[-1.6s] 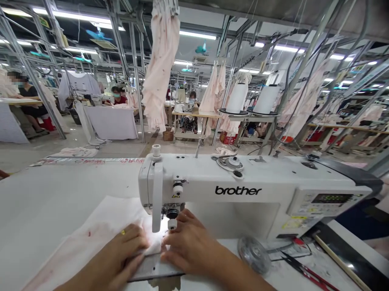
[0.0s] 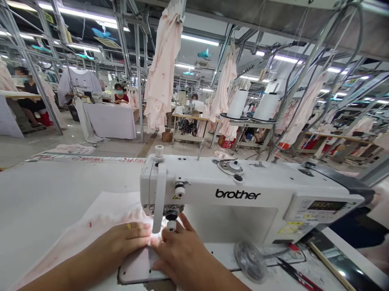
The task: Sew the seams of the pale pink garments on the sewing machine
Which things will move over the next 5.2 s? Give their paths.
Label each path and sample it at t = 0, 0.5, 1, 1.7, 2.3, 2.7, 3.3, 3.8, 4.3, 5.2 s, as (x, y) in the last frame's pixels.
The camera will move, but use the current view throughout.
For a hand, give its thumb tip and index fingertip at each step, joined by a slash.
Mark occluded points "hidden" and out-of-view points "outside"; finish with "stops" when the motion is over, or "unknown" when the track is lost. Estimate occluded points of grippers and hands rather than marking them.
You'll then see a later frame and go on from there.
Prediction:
small pale pink ruffled fabric panel: (100, 222) (98, 218) (97, 211) (55, 248) (62, 243) (69, 243) (71, 238) (76, 238) (85, 227) (86, 227)
left hand: (139, 244)/(155, 241) (140, 228)/(155, 227) (135, 209)/(144, 214) (138, 248)/(133, 255) (138, 239)/(137, 244) (126, 259)/(154, 247) (126, 248)/(155, 236) (128, 249)/(156, 240) (137, 238)/(156, 238) (140, 233)/(155, 234)
right hand: (150, 272)/(157, 249) (154, 261)/(162, 247) (157, 250)/(161, 248) (145, 275)/(143, 265) (149, 273)/(152, 268) (154, 262)/(153, 252) (158, 251)/(161, 249) (157, 256)/(160, 256) (158, 254)/(158, 245) (159, 248)/(163, 246)

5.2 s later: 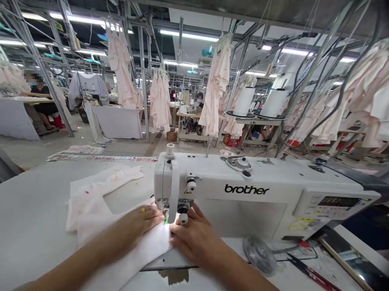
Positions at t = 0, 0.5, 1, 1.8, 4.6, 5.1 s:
small pale pink ruffled fabric panel: (106, 218) (91, 241) (101, 266) (105, 258) outside outside
right hand: (172, 239)/(175, 238) (157, 271)/(153, 253) (157, 272)/(154, 245) (166, 253)/(168, 248) outside outside

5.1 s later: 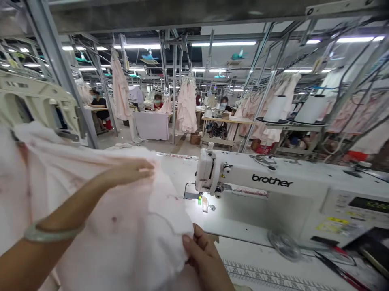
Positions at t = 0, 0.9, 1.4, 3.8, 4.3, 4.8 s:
small pale pink ruffled fabric panel: (177, 224) (196, 208) hidden hidden hidden hidden
large pale pink printed garment: (112, 222) (136, 213) (142, 208) (78, 209) (85, 220) (97, 208)
left hand: (159, 170)/(157, 168) (175, 170)/(172, 176) (193, 195)/(191, 196) (196, 199)/(195, 198) unknown
right hand: (185, 238)/(179, 230) (183, 254)/(181, 209) (207, 226)/(196, 215) unknown

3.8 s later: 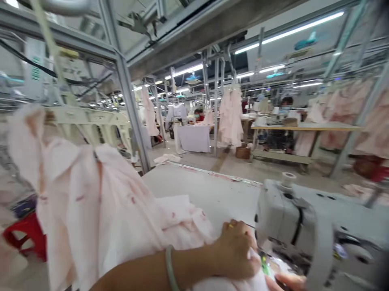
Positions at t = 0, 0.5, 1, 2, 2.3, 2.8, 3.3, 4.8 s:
large pale pink printed garment: (125, 218) (128, 232) (138, 222) (168, 231) (171, 230) (173, 232) (171, 232) (176, 228)

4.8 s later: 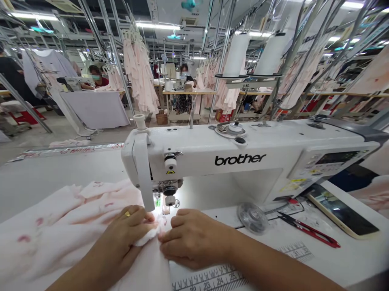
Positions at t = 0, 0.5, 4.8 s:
large pale pink printed garment: (76, 230) (77, 230) outside
left hand: (146, 234)/(154, 239) (148, 234)/(156, 238) outside
right hand: (168, 254)/(175, 255) (169, 254)/(171, 256) outside

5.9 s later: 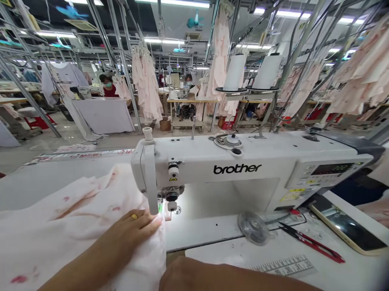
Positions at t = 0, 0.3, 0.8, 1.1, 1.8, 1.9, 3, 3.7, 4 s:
large pale pink printed garment: (82, 226) (87, 219) (88, 221) (78, 225) (71, 235) (69, 237) (81, 235) (77, 236) (83, 235)
left hand: (136, 228)/(163, 221) (138, 231)/(164, 227) (137, 230)/(158, 222) (140, 215)/(143, 220) (127, 227)/(136, 223) (126, 231)/(152, 217) (148, 245)/(151, 241) (144, 238)/(138, 240) (149, 228)/(143, 243)
right hand: outside outside (157, 286)/outside (161, 267)/(171, 273) (161, 265)/(170, 271) (161, 266)/(169, 272) (166, 227)/(167, 222) (171, 241)/(168, 243) (173, 245)/(170, 249)

